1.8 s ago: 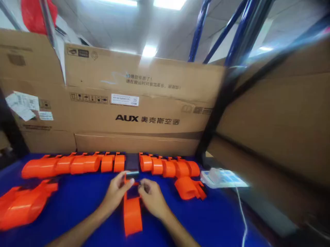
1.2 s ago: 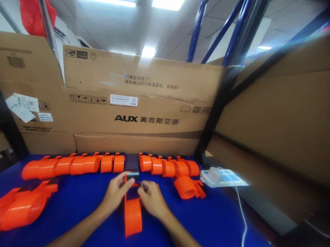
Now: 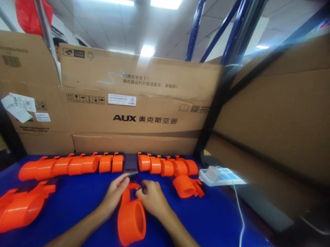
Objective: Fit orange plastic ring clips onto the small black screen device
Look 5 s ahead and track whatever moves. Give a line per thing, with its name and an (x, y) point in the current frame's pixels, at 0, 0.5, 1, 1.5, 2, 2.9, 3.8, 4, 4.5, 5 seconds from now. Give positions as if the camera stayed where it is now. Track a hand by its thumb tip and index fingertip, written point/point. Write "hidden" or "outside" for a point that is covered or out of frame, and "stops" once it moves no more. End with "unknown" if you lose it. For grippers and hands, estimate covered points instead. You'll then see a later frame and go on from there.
orange plastic tape dispenser: (131, 217) (127, 213) (131, 217) (128, 219) (131, 210) (127, 219) (128, 217) (128, 217) (130, 217) (120, 210)
black plastic blade cover: (132, 175) (129, 174) (130, 178) (129, 180) (127, 177) (128, 180) (128, 179) (128, 180) (137, 185) (140, 181)
left hand: (129, 177)/(133, 171) (128, 175)/(129, 173) (133, 180)/(134, 178) (133, 180)/(134, 178) (132, 178)/(133, 175) (132, 179)/(133, 180) (132, 179)/(134, 178) (132, 178)/(134, 177) (130, 176)/(133, 180) (122, 169)/(125, 173)
right hand: (142, 190)/(143, 194) (153, 185)/(154, 187) (137, 187)/(134, 177) (137, 188)/(132, 182) (139, 189)/(133, 174) (136, 188)/(134, 185) (152, 178)/(154, 184) (154, 179)/(157, 186) (136, 186)/(132, 178) (142, 182)/(140, 178)

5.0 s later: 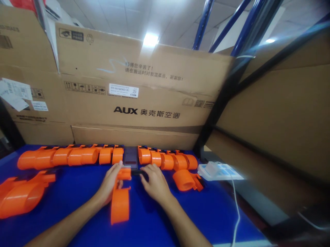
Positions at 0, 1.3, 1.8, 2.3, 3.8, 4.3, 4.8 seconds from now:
orange plastic tape dispenser: (120, 200) (116, 198) (103, 195) (80, 205) (74, 197) stops
orange plastic tape dispenser: (118, 155) (118, 155) (118, 155) (118, 155) (128, 159) (139, 180) (137, 186)
small metal blade: (126, 167) (137, 166) (129, 179) (132, 179) stops
left hand: (122, 162)/(125, 166) (125, 167)/(125, 165) (117, 165)/(116, 165) (93, 173)/(91, 164) (121, 172)/(138, 156) (136, 193)/(154, 190) (135, 160)/(136, 154)
right hand: (142, 174)/(140, 170) (144, 165)/(143, 168) (134, 178)/(133, 177) (136, 171)/(135, 176) (142, 165)/(140, 160) (143, 165)/(143, 163) (143, 164)/(145, 170)

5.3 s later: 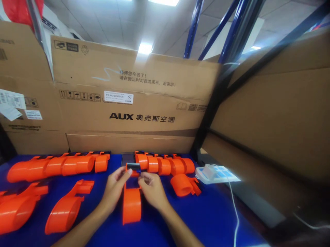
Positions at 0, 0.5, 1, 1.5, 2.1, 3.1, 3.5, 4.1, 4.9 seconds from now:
orange plastic tape dispenser: (131, 201) (132, 202) (124, 196) (115, 200) (133, 209) (128, 211) (131, 215) (130, 217) (126, 215)
black plastic blade cover: (133, 167) (133, 167) (125, 160) (124, 164) (132, 172) (128, 173) (129, 175) stops
left hand: (131, 170)/(132, 167) (132, 171)/(133, 166) (122, 166)/(125, 171) (120, 167)/(120, 171) (132, 176)/(133, 174) (131, 173)/(131, 174) (134, 176)/(133, 176) (133, 177)/(134, 178) (131, 175)/(132, 175)
right hand: (139, 178)/(142, 185) (141, 179)/(143, 186) (142, 179)/(139, 181) (144, 183)/(142, 185) (139, 180)/(137, 169) (138, 185)/(133, 168) (140, 188)/(133, 173) (139, 184)/(135, 177) (146, 178)/(144, 175)

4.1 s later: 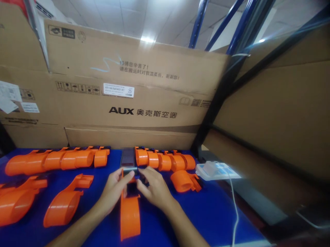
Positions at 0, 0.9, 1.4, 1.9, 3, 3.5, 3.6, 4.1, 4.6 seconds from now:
orange plastic tape dispenser: (130, 212) (126, 210) (127, 211) hidden (121, 201) (113, 196) (113, 196) (111, 194) (116, 188)
small metal blade: hidden hidden hidden hidden (126, 163) (135, 158) (138, 158) (130, 179) (132, 179)
right hand: (139, 179)/(135, 172) (146, 173)/(144, 170) (139, 176)/(134, 169) (134, 174)/(133, 172) (131, 163)/(131, 164) (141, 158)/(140, 160) (143, 158)/(142, 161) (139, 176)/(136, 179) (124, 197)/(123, 165)

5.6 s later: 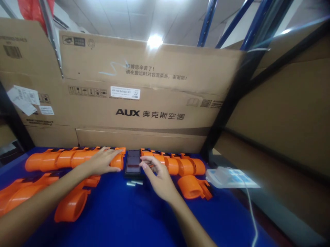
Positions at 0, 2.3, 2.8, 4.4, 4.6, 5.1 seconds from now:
orange plastic tape dispenser: hidden (139, 188) (138, 191) (126, 193) (130, 195) (134, 198)
black plastic blade cover: hidden (137, 156) (137, 157) (131, 156) (134, 159) (135, 162)
left hand: (120, 169)/(125, 150) (137, 160)/(138, 156) (137, 161)/(138, 157) (128, 157)/(130, 157) (132, 161)/(134, 162) (138, 165)/(139, 163)
right hand: (144, 164)/(141, 157) (144, 166)/(144, 168) (146, 167)/(148, 175) (145, 205)/(149, 213) (144, 171)/(144, 167) (142, 171)/(141, 163)

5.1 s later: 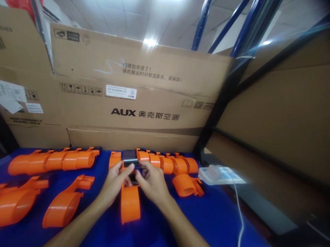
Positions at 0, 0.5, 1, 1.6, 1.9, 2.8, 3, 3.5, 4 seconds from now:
orange plastic tape dispenser: (130, 199) (129, 198) (131, 198) (129, 198) (121, 204) (126, 207) (124, 202) (118, 197) (125, 206)
black plastic blade cover: (130, 163) (129, 162) (128, 164) (129, 163) (129, 165) (134, 170) (136, 168) (136, 179) hidden
left hand: (134, 165)/(134, 163) (133, 164)/(133, 164) (133, 165)/(133, 165) (131, 163)/(131, 166) (130, 164)/(131, 167) (134, 167)/(135, 169) (130, 162)/(131, 168) (122, 158)/(123, 168) (132, 165)/(133, 167)
right hand: (138, 171)/(137, 163) (137, 170)/(135, 165) (139, 174)/(134, 161) (137, 172)/(136, 164) (144, 167)/(141, 168) (140, 173)/(136, 165) (141, 171)/(137, 164) (139, 182)/(136, 178) (136, 166)/(135, 166)

